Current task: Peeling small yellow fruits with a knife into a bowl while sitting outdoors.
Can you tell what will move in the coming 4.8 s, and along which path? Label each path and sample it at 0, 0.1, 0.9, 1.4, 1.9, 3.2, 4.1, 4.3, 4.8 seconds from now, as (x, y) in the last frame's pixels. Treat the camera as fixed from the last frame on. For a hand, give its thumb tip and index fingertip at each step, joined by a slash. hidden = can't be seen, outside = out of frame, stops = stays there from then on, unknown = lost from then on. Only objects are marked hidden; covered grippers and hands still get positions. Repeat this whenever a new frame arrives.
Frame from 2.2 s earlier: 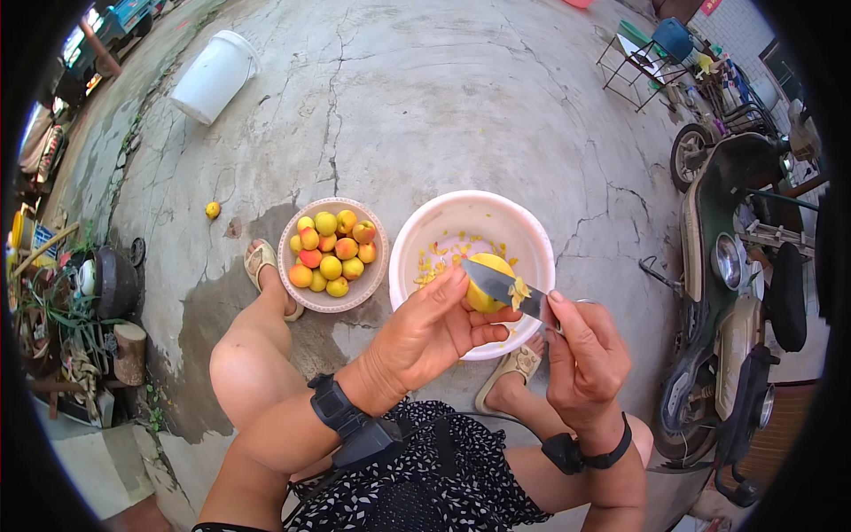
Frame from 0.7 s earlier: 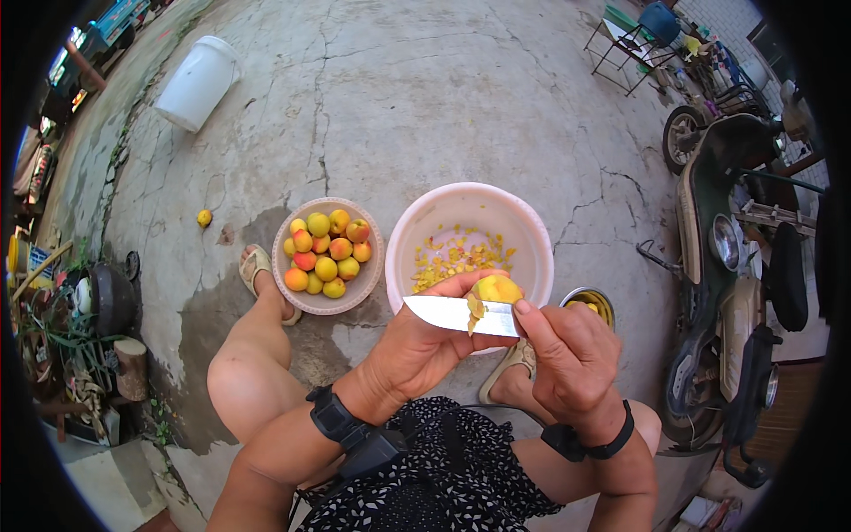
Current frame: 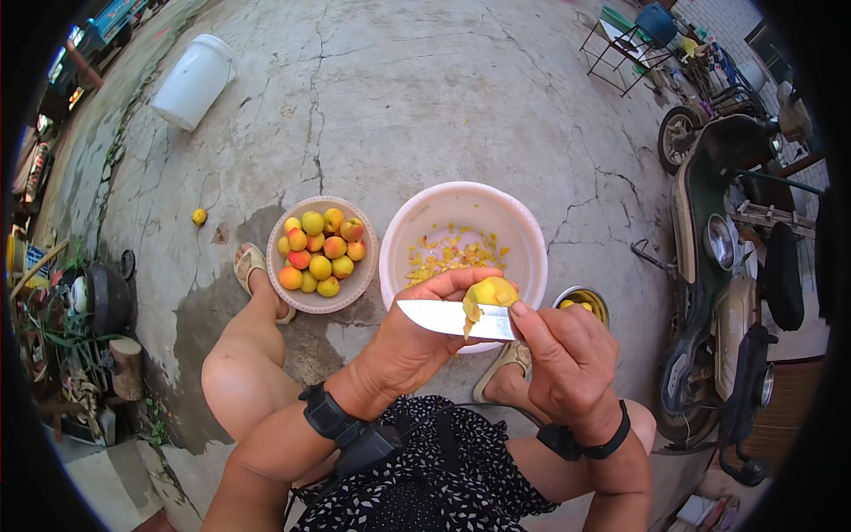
small yellow peach: (491, 297) (493, 296) (492, 302) (489, 299) (492, 309) (484, 281) (477, 286) stops
steel paring knife: (468, 321) (477, 313) (469, 328) (487, 308) (511, 287) (466, 317) (492, 292) (497, 283) (458, 327)
left hand: (475, 307)/(496, 269) (477, 312)/(498, 270) (487, 320)/(488, 270) (491, 329)/(481, 269) (492, 334)/(481, 267) (458, 270)/(489, 252) (443, 269)/(484, 262) (441, 270)/(487, 271) (446, 278)/(487, 266)
right hand: (538, 342)/(519, 303) (541, 338)/(525, 297) (542, 348)/(524, 308) (546, 341)/(535, 297) (559, 314)/(554, 288) (530, 341)/(522, 302) (553, 327)/(539, 286) (553, 314)/(543, 281) (525, 348)/(513, 309)

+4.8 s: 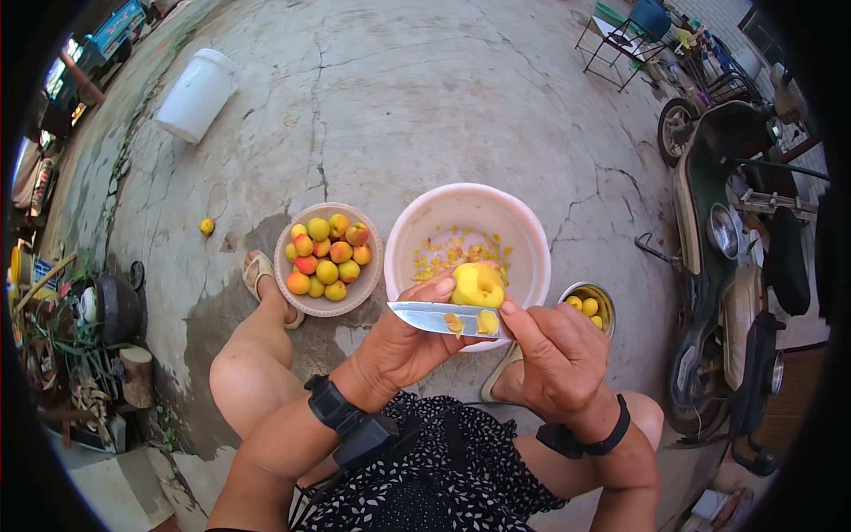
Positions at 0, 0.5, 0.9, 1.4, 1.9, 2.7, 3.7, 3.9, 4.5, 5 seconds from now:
small yellow peach: (477, 286) (484, 286) (472, 295) (472, 287) (441, 264) (438, 252) (456, 264) (469, 272) (472, 283) (476, 292)
steel paring knife: (459, 321) (472, 307) (511, 257) (504, 272) (509, 294) (503, 283) (494, 273) (462, 297) (481, 286) (492, 285)
left hand: (446, 274)/(486, 262) (447, 276)/(486, 263) (443, 277)/(486, 265) (446, 278)/(481, 249) (416, 252)/(455, 221) (423, 249)/(438, 209) (429, 249)/(457, 222) (451, 279)/(468, 237) (450, 280)/(469, 246) (452, 293)/(474, 255)
right hand: (526, 340)/(511, 300) (532, 333)/(522, 289) (558, 303)/(550, 265) (548, 299)/(544, 270) (567, 313)/(559, 284) (546, 311)/(539, 289) (537, 304)/(538, 274) (522, 318)/(515, 280) (541, 315)/(532, 276) (549, 311)/(549, 274)

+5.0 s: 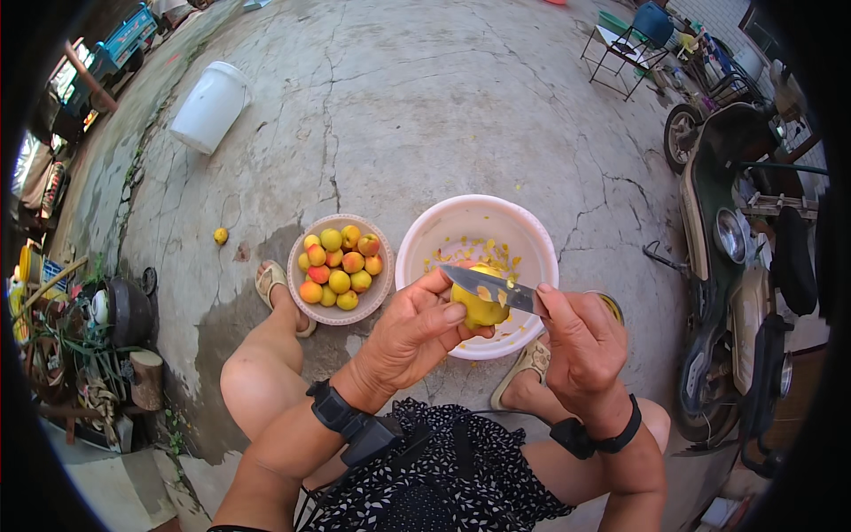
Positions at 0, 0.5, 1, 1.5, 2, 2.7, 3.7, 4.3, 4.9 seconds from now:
small yellow peach: (480, 297) (483, 295) (480, 307) (485, 301) (488, 301) (482, 290) (496, 332) (483, 304) (483, 304)
steel paring knife: (496, 290) (475, 310) (520, 262) (482, 307) (470, 323) (467, 317) (510, 272) (470, 325) (474, 323)
left hand: (456, 296)/(479, 262) (479, 317)/(478, 266) (480, 328)/(485, 267) (492, 336)/(479, 266) (493, 339)/(482, 281) (452, 297)/(474, 261) (473, 329)/(495, 290) (464, 323)/(482, 275) (474, 326)/(489, 270)
right hand: (552, 315)/(550, 278) (537, 335)/(527, 291) (562, 304)/(556, 270) (538, 331)/(529, 294) (534, 342)/(520, 302) (531, 334)/(521, 297) (556, 309)/(547, 270) (539, 344)/(522, 301) (545, 330)/(527, 297)

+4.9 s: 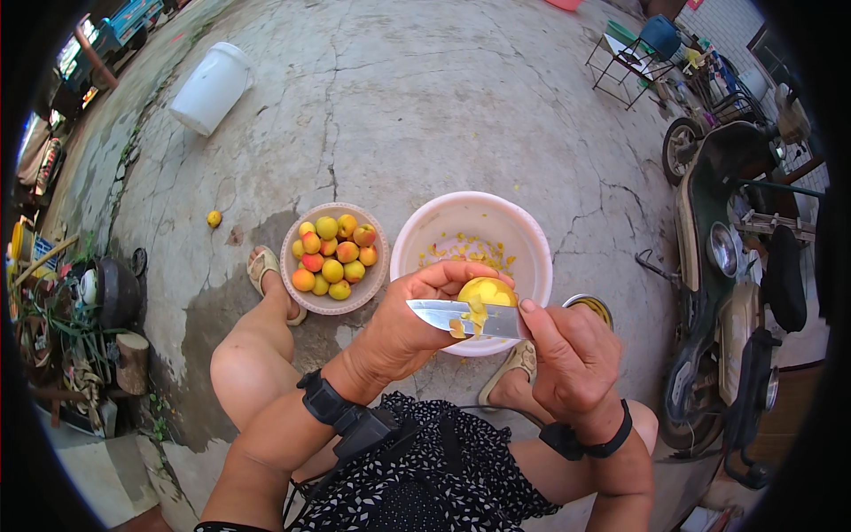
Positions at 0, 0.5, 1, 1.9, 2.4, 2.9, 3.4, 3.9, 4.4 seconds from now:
small yellow peach: (487, 299) (473, 283) (478, 276) (487, 299) (486, 286) (480, 283) (486, 286) (487, 292) (486, 298)
steel paring knife: (476, 318) (519, 266) (464, 308) (516, 259) (461, 311) (489, 285) (469, 318) stops
left hand: (478, 321)/(493, 266) (453, 273)/(488, 245) (459, 266)/(490, 249) (461, 303)/(488, 258) (460, 304)/(476, 254) (464, 292)/(469, 244) (466, 286)/(484, 254) (458, 303)/(488, 260) (474, 310)/(494, 265)
right hand: (545, 329)/(532, 295) (563, 298)/(557, 273) (525, 330)/(516, 292) (558, 303)/(557, 259) (524, 343)/(514, 296) (544, 319)/(537, 277) (535, 338)/(522, 297) (535, 340)/(523, 295) (538, 348)/(524, 298)

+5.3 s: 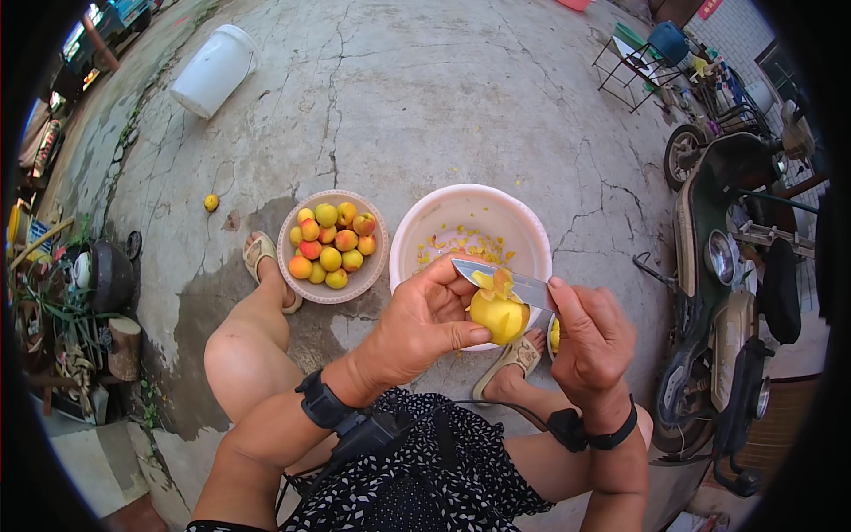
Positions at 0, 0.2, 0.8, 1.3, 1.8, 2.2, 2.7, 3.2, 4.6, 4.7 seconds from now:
small yellow peach: (499, 313) (497, 299) (502, 311) (497, 311) (495, 289) (499, 309) (497, 311) (495, 304) (489, 292) (488, 291)
steel paring knife: (508, 283) (480, 320) (495, 303) (508, 292) (474, 323) (498, 295) (502, 292) (499, 294) (473, 302) (473, 302)
left hand: (494, 331)/(491, 271) (492, 311)/(489, 260) (497, 331)/(490, 269) (497, 333)/(481, 262) (486, 305)/(478, 256) (502, 326)/(486, 268) (499, 324)/(487, 270) (500, 327)/(483, 264) (489, 323)/(483, 261) (490, 323)/(484, 261)
right hand: (559, 326)/(558, 275) (545, 345)/(537, 297) (552, 336)/(546, 289) (555, 323)/(552, 287) (542, 348)/(529, 300) (552, 338)/(545, 289) (556, 328)/(552, 284) (554, 318)/(546, 288) (532, 324)/(526, 284) (533, 324)/(527, 286)

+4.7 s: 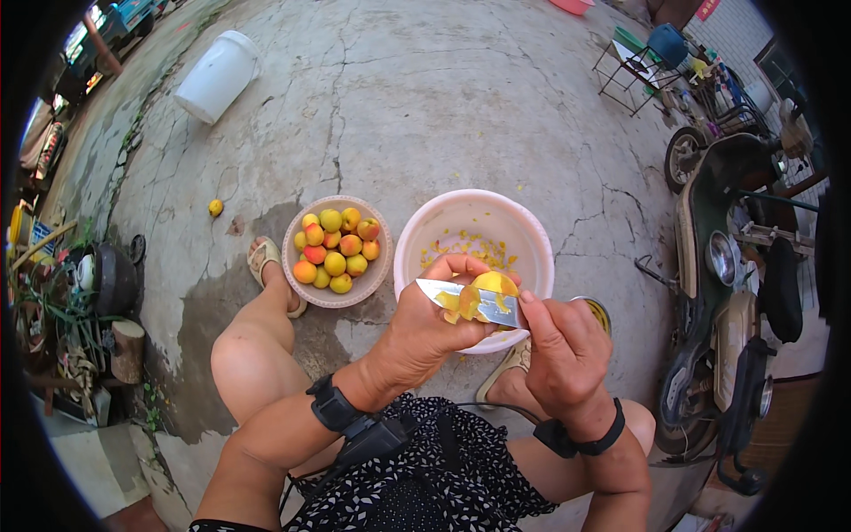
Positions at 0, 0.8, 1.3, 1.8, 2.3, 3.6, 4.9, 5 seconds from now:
small yellow peach: (493, 293) (495, 297) (492, 297) (496, 297) (497, 302) (483, 286) (485, 349) (488, 345)
steel paring knife: (479, 303) (482, 310) (526, 281) (484, 311) (479, 327) (522, 263) (481, 296) (490, 300)
left hand: (496, 323)/(489, 263) (498, 334)/(493, 267) (490, 334)/(487, 257) (494, 339)/(495, 265) (494, 347)/(492, 273) (475, 299)/(489, 264) (478, 368)/(503, 298) (479, 364)/(506, 293)
right hand: (538, 325)/(531, 287) (541, 334)/(532, 294) (568, 307)/(564, 281) (546, 332)/(539, 296) (546, 341)/(539, 306) (564, 286)/(559, 273) (513, 316)/(516, 280) (519, 314)/(521, 282)

